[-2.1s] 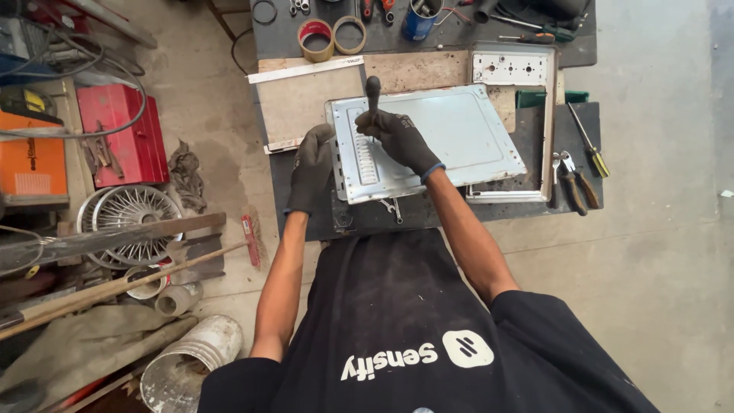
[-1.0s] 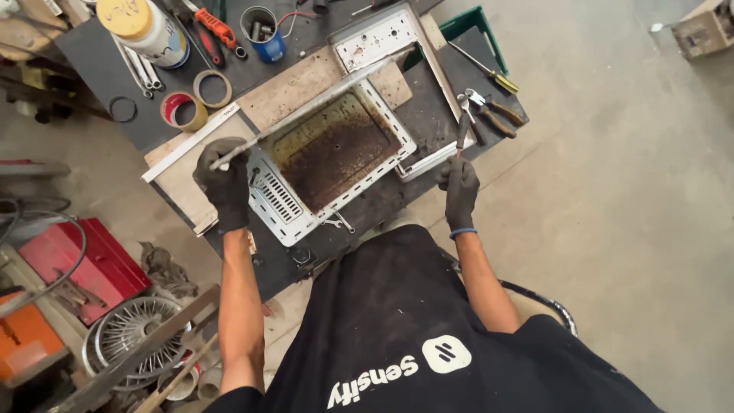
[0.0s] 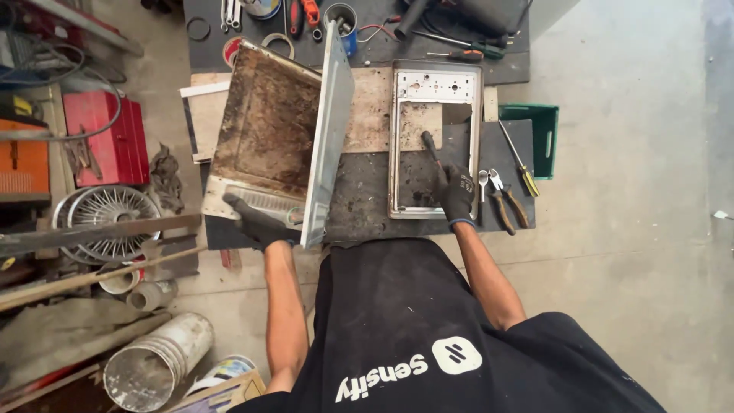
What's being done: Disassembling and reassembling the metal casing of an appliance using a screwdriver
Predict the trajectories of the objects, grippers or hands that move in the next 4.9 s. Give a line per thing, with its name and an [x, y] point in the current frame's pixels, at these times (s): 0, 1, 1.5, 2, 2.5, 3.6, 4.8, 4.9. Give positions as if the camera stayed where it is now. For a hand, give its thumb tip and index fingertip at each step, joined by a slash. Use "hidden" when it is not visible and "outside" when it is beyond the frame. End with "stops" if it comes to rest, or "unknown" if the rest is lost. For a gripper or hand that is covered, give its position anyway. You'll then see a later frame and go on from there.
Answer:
bent sheet-metal casing with rusty interior: [284, 138] [316, 154] [305, 137] [311, 146] [312, 154] [281, 177] [297, 170] [288, 169]
dark-handled screwdriver with red shaft: [435, 155] [440, 171] stops
ball-peen hammer: hidden outside outside outside hidden [317, 244] [343, 237] [343, 242]
left hand: [227, 193]/[244, 210] [230, 212]/[251, 215] [212, 201]/[211, 198] [229, 216]/[230, 213] [240, 217]/[239, 216] [270, 230]/[264, 218] [282, 223]/[267, 214] [278, 224]/[266, 214]
right hand: [438, 166]/[439, 171] outside outside outside unknown

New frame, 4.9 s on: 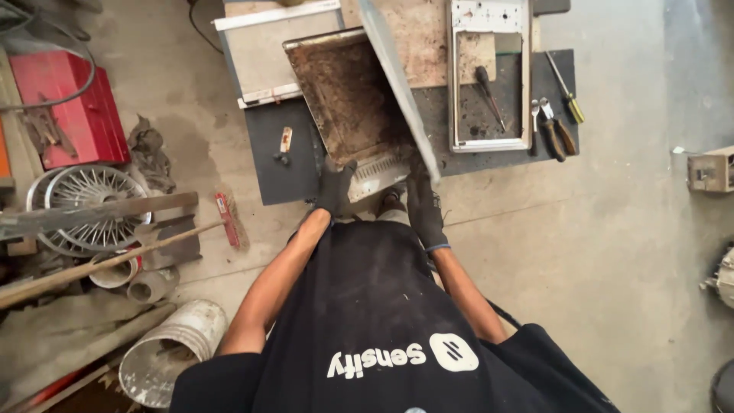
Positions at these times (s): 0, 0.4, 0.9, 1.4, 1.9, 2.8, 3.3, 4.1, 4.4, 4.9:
bent sheet-metal casing with rusty interior: [361, 101] [407, 88] [463, 84] [445, 85] [444, 87] [434, 91] [449, 86] stops
ball-peen hammer: [415, 178] [443, 182] [472, 180] [474, 201] [455, 190] [460, 173] [513, 134] [426, 103] [348, 24] outside
left hand: [356, 160]/[332, 155] [372, 150]/[373, 155] [460, 130]/[447, 116] [436, 140]/[437, 133] [451, 132]/[445, 131] [431, 131]/[425, 138] [433, 100]/[436, 115] [415, 99]/[402, 91] [321, 55]/[298, 39] [368, 41]/[354, 52]
right hand: [407, 193]/[408, 176] [437, 192]/[435, 188] [466, 165]/[460, 165] [470, 166]/[467, 158] [452, 153]/[447, 149] [449, 131]/[441, 136] [533, 119]/[514, 123] [537, 128]/[506, 131] [609, 118]/[579, 105] [608, 131]/[589, 125]

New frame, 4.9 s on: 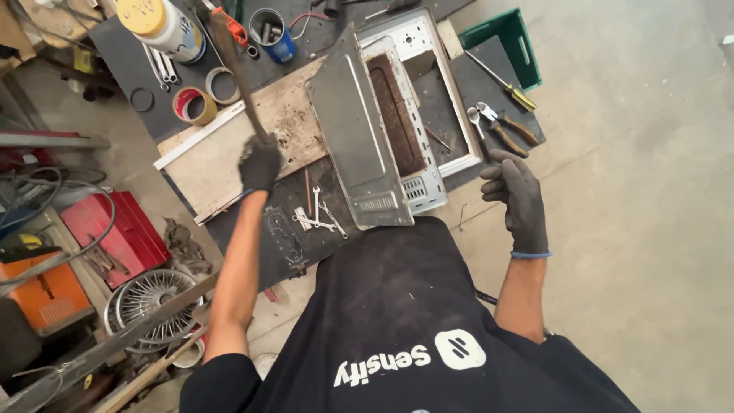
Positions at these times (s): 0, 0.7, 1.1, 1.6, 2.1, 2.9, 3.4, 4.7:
dark-handled screwdriver with red shaft: [437, 138] [437, 138] [433, 132] [426, 153] [313, 206] [325, 205] stops
ball-peen hammer: [241, 83] [278, 111] [282, 103] [277, 128] stops
left hand: [268, 134]/[265, 144] [307, 136]/[299, 148] [307, 133]/[293, 145] [350, 173]/[350, 170] [332, 199]/[325, 193] [342, 198]/[334, 200] stops
right hand: [508, 161]/[493, 152] [461, 133]/[463, 129] [434, 133]/[437, 132] [437, 149]/[425, 150] [378, 184]/[388, 159] [384, 195]/[381, 180] [385, 195]/[383, 178] [390, 193]/[386, 175]

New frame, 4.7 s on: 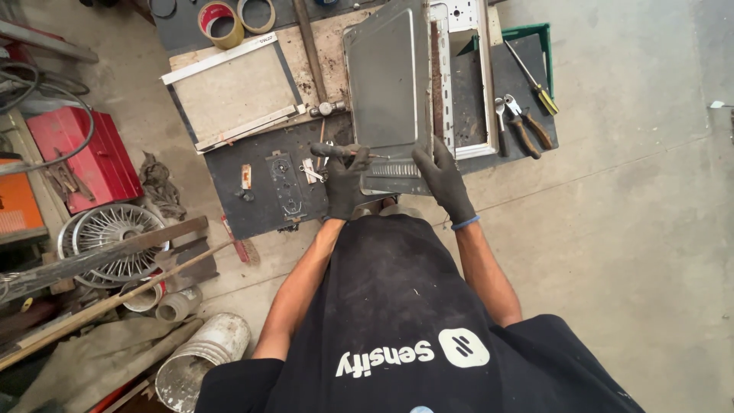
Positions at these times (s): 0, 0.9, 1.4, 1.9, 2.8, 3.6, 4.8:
bent sheet-metal casing with rusty interior: [396, 98] [397, 90] [397, 90] [397, 90] [401, 103] [506, 50] [333, 104]
dark-handled screwdriver with red shaft: [346, 151] [335, 148] [333, 157] [328, 154] [570, 98] [611, 152] [434, 144]
left hand: [364, 149]/[358, 153] [369, 150]/[364, 152] [369, 158]/[359, 156] [355, 150]/[346, 156] [402, 96]/[447, 83] [418, 9]/[409, 19] [316, 92]/[302, 104]
right hand: [417, 152]/[415, 135] [328, 164]/[322, 133] [316, 176]/[314, 165] [321, 177]/[311, 168] [603, 127]/[586, 117] [601, 175]/[602, 169] [442, 162]/[437, 156]

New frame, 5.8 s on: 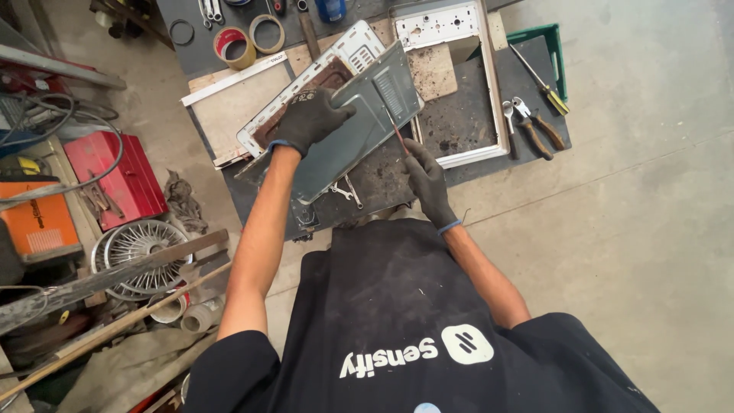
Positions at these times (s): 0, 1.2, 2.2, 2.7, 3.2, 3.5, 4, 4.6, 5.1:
left hand: [352, 112]/[335, 115] [353, 125]/[340, 123] [362, 125]/[349, 129] stops
right hand: [409, 159]/[405, 142] [411, 156]/[405, 145] [412, 155]/[401, 142] [415, 153]/[406, 150] [419, 161]/[414, 159] [416, 156]/[421, 156] [416, 153]/[417, 151] [418, 158]/[418, 159] [416, 162]/[419, 151]

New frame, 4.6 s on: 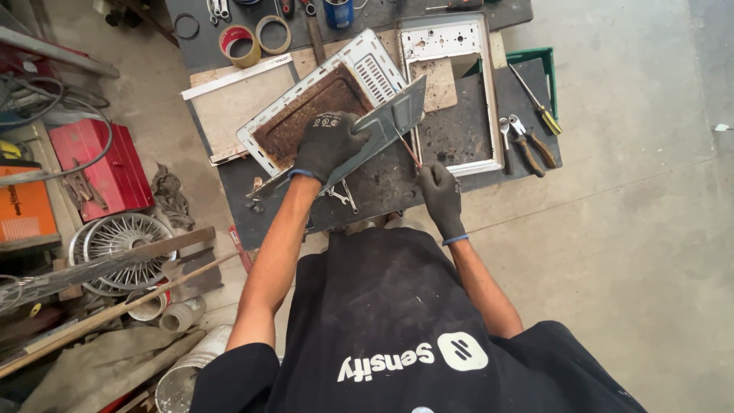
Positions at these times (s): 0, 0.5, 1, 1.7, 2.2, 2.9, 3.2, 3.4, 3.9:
dark-handled screwdriver with red shaft: [413, 155] [413, 155] [413, 155] [412, 155] [412, 153] [418, 159] [421, 178] [422, 156] [429, 160]
right hand: [419, 168]/[418, 170] [417, 172]/[420, 161] [418, 174]/[420, 161] [419, 174]/[423, 164] [422, 176]/[424, 162] [416, 178]/[423, 171] [432, 184]/[431, 176] [433, 167]/[432, 157] [408, 192]/[412, 186]

